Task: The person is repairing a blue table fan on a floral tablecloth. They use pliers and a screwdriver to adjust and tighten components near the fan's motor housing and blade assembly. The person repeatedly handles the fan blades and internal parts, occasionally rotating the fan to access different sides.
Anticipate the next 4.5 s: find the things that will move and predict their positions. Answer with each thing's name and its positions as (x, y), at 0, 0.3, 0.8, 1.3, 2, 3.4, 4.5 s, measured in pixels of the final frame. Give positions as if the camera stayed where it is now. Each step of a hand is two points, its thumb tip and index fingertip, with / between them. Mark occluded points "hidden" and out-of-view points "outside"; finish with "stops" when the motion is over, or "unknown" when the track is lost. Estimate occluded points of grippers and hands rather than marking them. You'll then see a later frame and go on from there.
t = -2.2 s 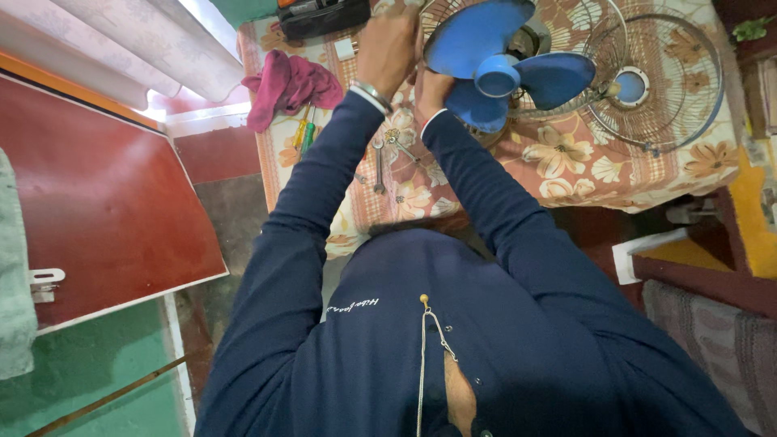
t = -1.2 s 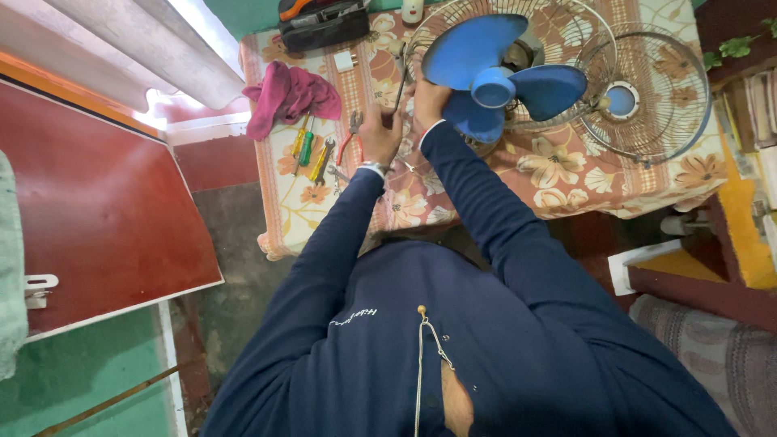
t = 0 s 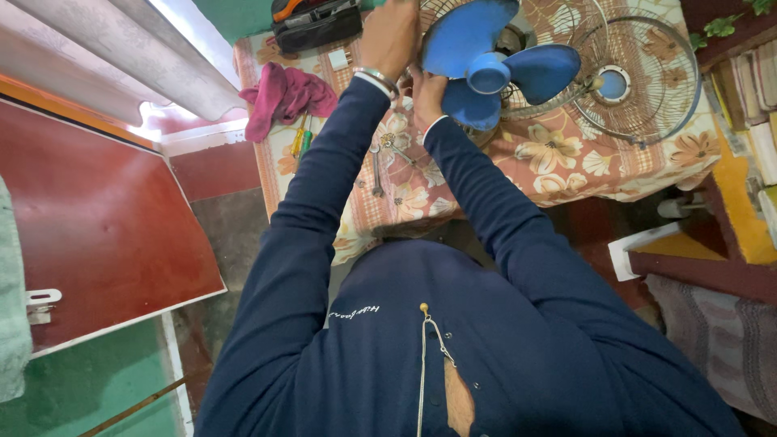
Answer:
dark metal wrench: (397, 57) (397, 62) (397, 71) (398, 82) (399, 75) (405, 33) (400, 68)
left hand: (410, 20)/(410, 11) (410, 29)/(404, 17) (399, 85)/(394, 90) (399, 93)/(392, 97) (396, 94)/(389, 97) (407, 33)/(404, 24) (403, 89)/(395, 86)

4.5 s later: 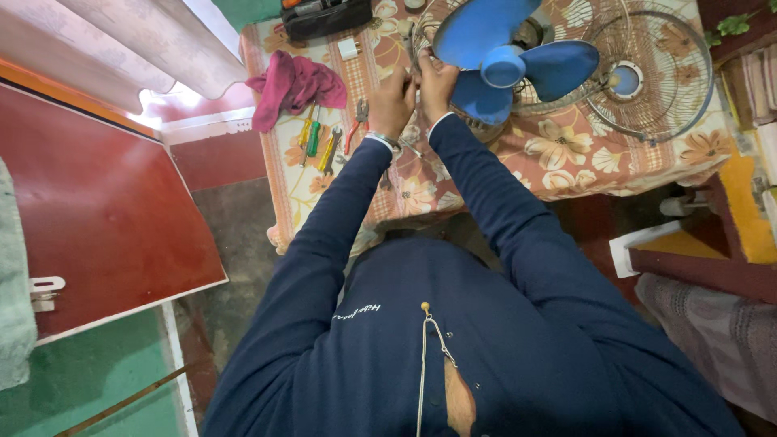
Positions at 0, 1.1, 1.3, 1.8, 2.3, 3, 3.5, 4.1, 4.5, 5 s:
blue-bladed table fan: (503, 66) (514, 69) (514, 67) (517, 63) (519, 63) (518, 81) (510, 83) stops
dark metal wrench: (412, 58) (424, 28) (431, 14) (429, 30) (429, 39) (441, 105) stops
red-handled pliers: (358, 123) hidden hidden hidden hidden (367, 116) (365, 117) (396, 110) (402, 104) (403, 107)
silver open-ended spanner: (385, 177) (385, 177) (385, 177) (385, 177) (385, 177) (385, 177) (385, 177) (361, 171) stops
left hand: (413, 80)/(406, 77) (430, 24)/(425, 19) (436, 17)/(429, 10) (433, 34)/(422, 44) (423, 65)/(409, 57) (386, 149)/(364, 139) (366, 134)/(354, 127) (404, 142)/(403, 120) (410, 138)/(404, 109) (410, 141)/(402, 111)
right hand: (422, 53)/(424, 55) (434, 51)/(433, 47) (430, 49)/(426, 54) (437, 42)/(438, 34) (429, 35)/(434, 29) (427, 90)/(438, 81) (426, 91)/(430, 86) stops

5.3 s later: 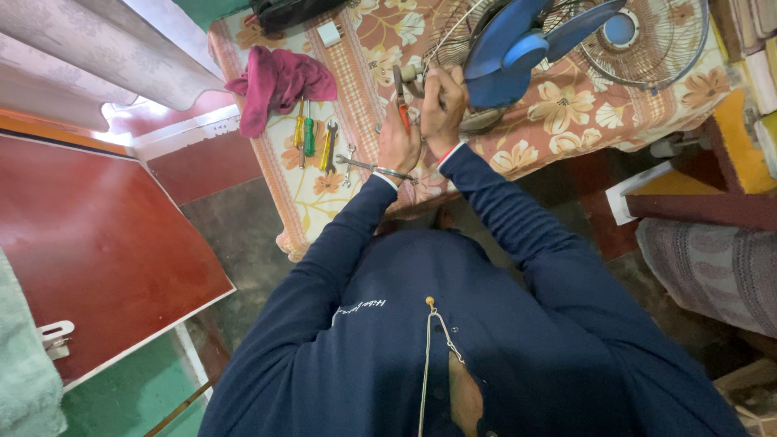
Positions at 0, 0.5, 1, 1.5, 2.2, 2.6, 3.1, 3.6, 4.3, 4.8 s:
dark metal wrench: (438, 90) (428, 89) (437, 101) (466, 109) (462, 87) (469, 89) (463, 70) (463, 66) (445, 89) (437, 103)
right hand: (431, 74)/(425, 79) (428, 92)/(431, 63) (437, 98)/(437, 83) (470, 113)/(469, 101) (459, 82)/(460, 79) (471, 87)/(478, 80) (464, 71)/(471, 65) (455, 59)/(459, 58) (441, 86)/(446, 85) (436, 117)/(441, 116)

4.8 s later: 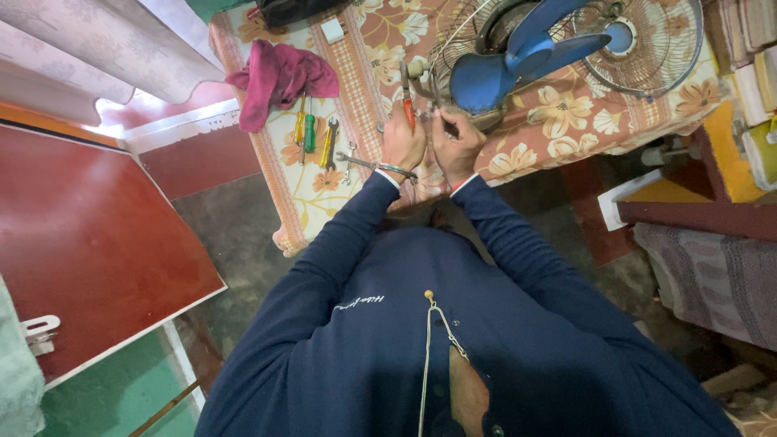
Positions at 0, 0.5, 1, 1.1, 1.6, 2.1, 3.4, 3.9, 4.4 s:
blue-bladed table fan: (515, 55) (515, 55) (516, 47) (516, 52) (515, 48) (515, 46) (494, 43) stops
dark metal wrench: (438, 100) (439, 91) (467, 106) (469, 89) (461, 60) (454, 51) (422, 79) (433, 92) (449, 43)
red-handled pliers: (407, 97) (406, 95) (404, 93) (404, 95) (404, 93) (404, 93) (384, 78) stops
left hand: (415, 117)/(407, 103) (413, 115)/(406, 103) (413, 114)/(406, 104) (413, 116)/(406, 104) (412, 112)/(406, 101) (413, 112)/(405, 100) (396, 101)/(389, 91) stops
right hand: (437, 114)/(442, 112) (438, 103)/(446, 99) (468, 111)/(474, 104) (473, 97)/(481, 90) (453, 58)/(466, 51) (444, 48)/(454, 39) (422, 92)/(426, 92) (430, 99)/(436, 98) (460, 54)/(465, 47)

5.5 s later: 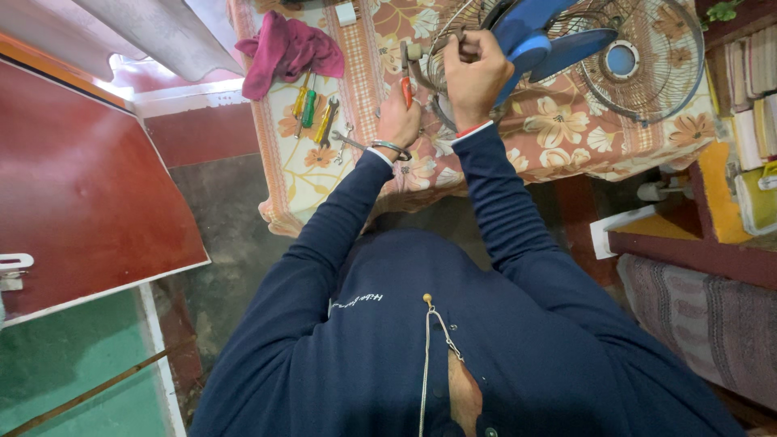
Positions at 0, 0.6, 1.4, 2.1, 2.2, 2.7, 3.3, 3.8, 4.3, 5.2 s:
dark metal wrench: (459, 42) (434, 78) (457, 90) (456, 41) (454, 41) (438, 57) (438, 78) (459, 98) (454, 52) (436, 80)
right hand: (452, 35)/(458, 37) (428, 90)/(436, 97) (459, 94)/(467, 86) (449, 36)/(458, 19) (447, 35)/(456, 18) (433, 57)/(439, 51) (436, 91)/(444, 89) (460, 94)/(469, 88) (447, 44)/(459, 37) (432, 81)/(440, 91)

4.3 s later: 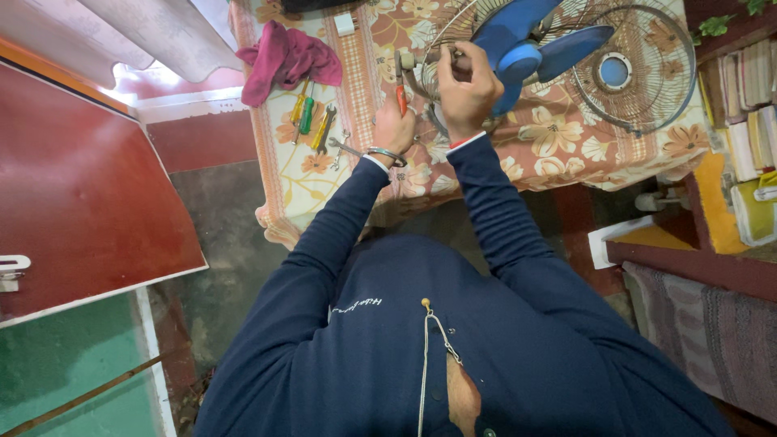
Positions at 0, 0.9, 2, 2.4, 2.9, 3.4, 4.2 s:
dark metal wrench: (452, 57) (434, 85) (455, 92) (453, 68) (447, 60) (428, 93) (457, 107)
right hand: (445, 50)/(457, 43) (431, 86)/(439, 96) (454, 89)/(464, 78) (448, 64)/(457, 53) (443, 55)/(450, 41) (422, 102)/(428, 105) (454, 105)/(464, 98)

